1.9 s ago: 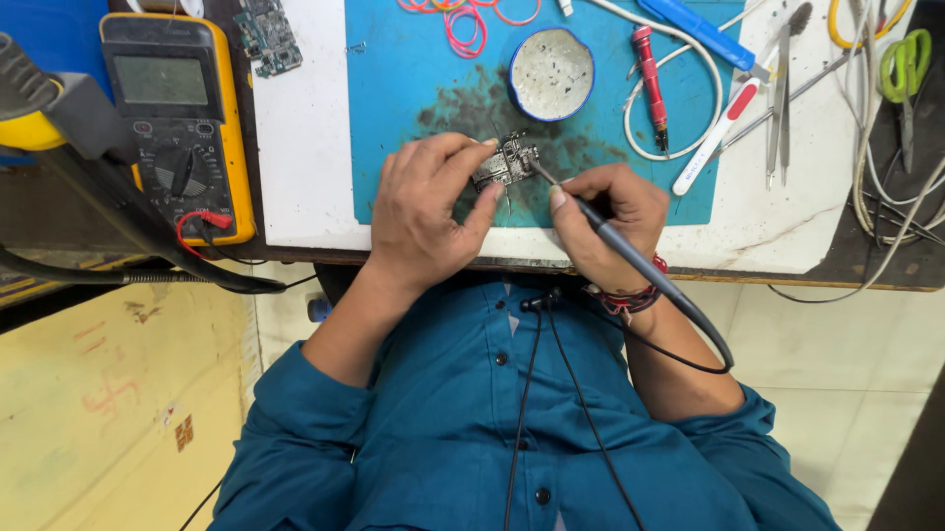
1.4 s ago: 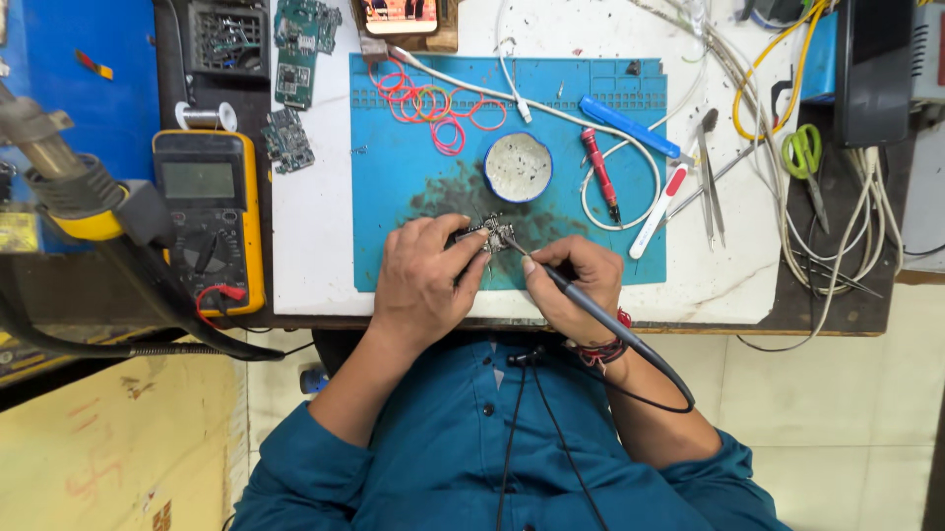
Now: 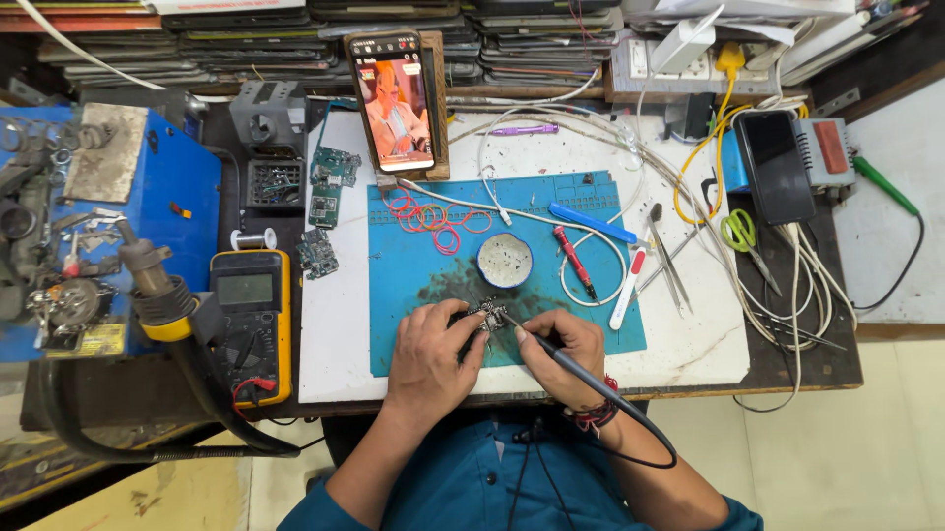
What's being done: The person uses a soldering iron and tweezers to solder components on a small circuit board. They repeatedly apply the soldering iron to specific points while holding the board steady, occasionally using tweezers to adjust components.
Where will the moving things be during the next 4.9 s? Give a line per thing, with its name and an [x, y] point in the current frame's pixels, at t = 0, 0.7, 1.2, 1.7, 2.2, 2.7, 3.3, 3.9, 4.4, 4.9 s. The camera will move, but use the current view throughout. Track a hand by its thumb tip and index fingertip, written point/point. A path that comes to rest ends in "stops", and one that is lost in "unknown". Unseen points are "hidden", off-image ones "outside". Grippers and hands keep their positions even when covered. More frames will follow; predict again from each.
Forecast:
right hand: [522, 333]/[530, 332] [522, 332]/[530, 331] [523, 330]/[532, 330] [525, 329]/[531, 328] [525, 330]/[532, 328] [525, 329]/[531, 328] outside [532, 337]/[539, 332] [529, 334]/[535, 328] [528, 329]/[535, 324]

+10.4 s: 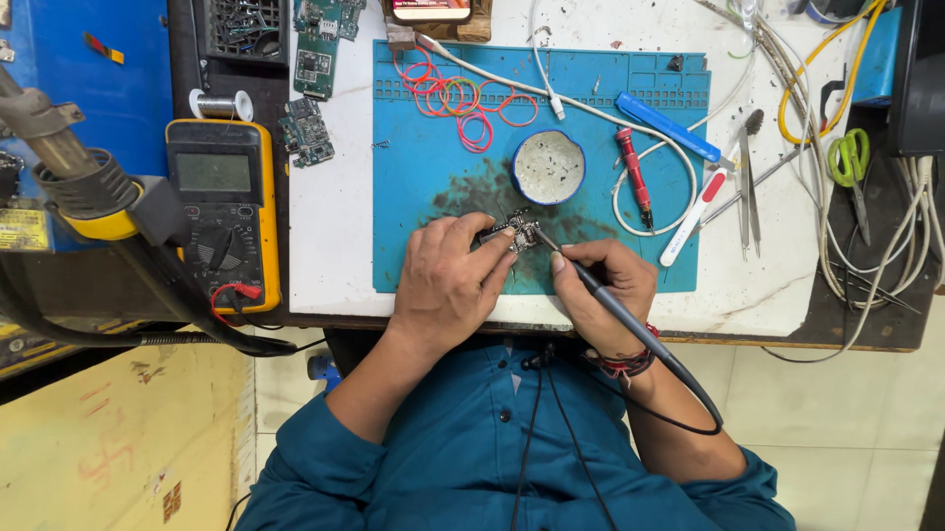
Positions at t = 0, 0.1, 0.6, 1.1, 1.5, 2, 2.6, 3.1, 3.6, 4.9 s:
right hand: [558, 256]/[566, 249] [558, 255]/[566, 248] [563, 250]/[580, 235] [558, 259]/[572, 255] [555, 255]/[568, 251] stops

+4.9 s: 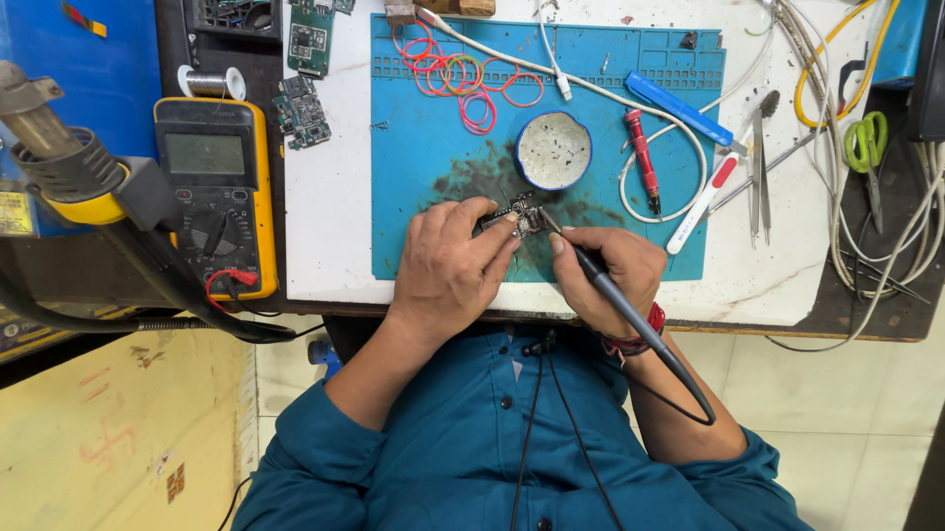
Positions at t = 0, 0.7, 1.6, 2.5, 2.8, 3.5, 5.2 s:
right hand: [556, 239]/[570, 232] [556, 241]/[566, 235] [569, 239]/[588, 231] [547, 258]/[557, 250] stops

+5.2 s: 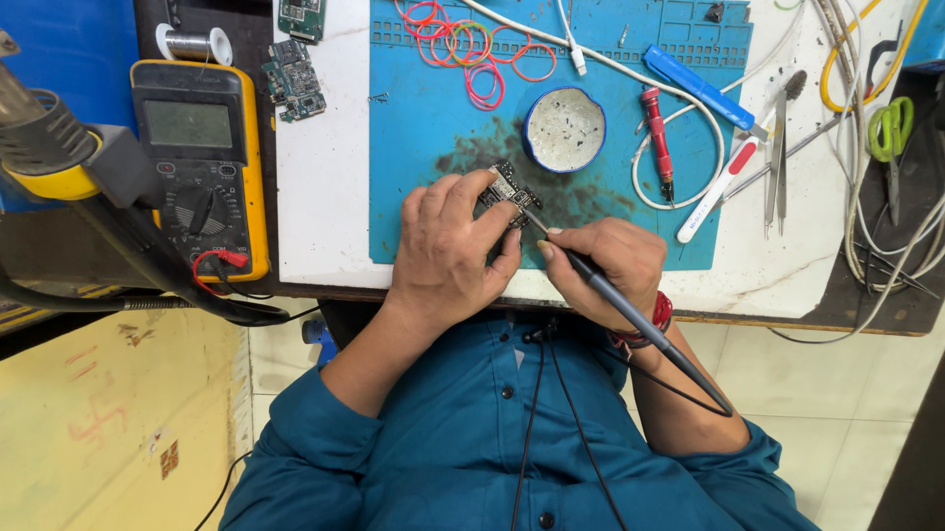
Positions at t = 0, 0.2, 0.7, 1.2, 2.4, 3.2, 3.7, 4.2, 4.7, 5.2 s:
grey soldering iron: [619, 301] [619, 300] [618, 301] [618, 301] [618, 301] [585, 282] [626, 268] [748, 229] [589, 323] [628, 270]
metal tweezers: [775, 164] [775, 164] [775, 164] [775, 164] [775, 164] [775, 164] [775, 164] [773, 147] [548, 277] [428, 224]
right hand: [545, 246]/[558, 235] [544, 246]/[557, 236] [544, 246]/[556, 233] [543, 246]/[555, 233] [543, 245]/[555, 232] [535, 233]/[544, 200] [597, 200]/[621, 156] [772, 197]/[788, 174] [552, 278]/[575, 270] [578, 223]/[601, 192]

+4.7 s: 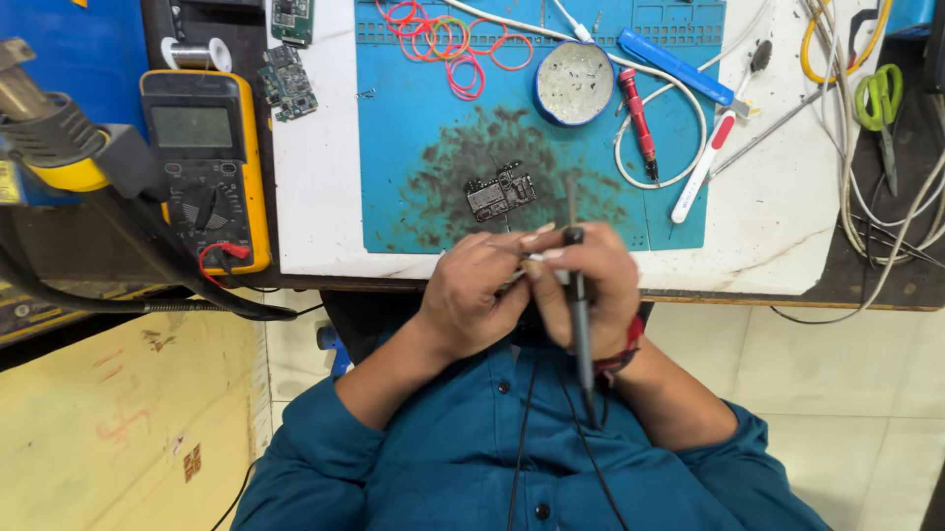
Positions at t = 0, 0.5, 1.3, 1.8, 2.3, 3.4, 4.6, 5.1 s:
grey soldering iron: [579, 302] [618, 250] [632, 258] stops
metal tweezers: [534, 257] [415, 210] [453, 181] stops
left hand: [530, 276]/[533, 241] [473, 200]/[470, 188] [494, 191]/[484, 181] stops
right hand: [542, 261]/[561, 250] [566, 207]/[587, 175] [558, 216]/[562, 208] [561, 214]/[567, 207] [560, 213]/[567, 207] [562, 213]/[568, 205] [556, 210]/[563, 204] [555, 209]/[562, 203]

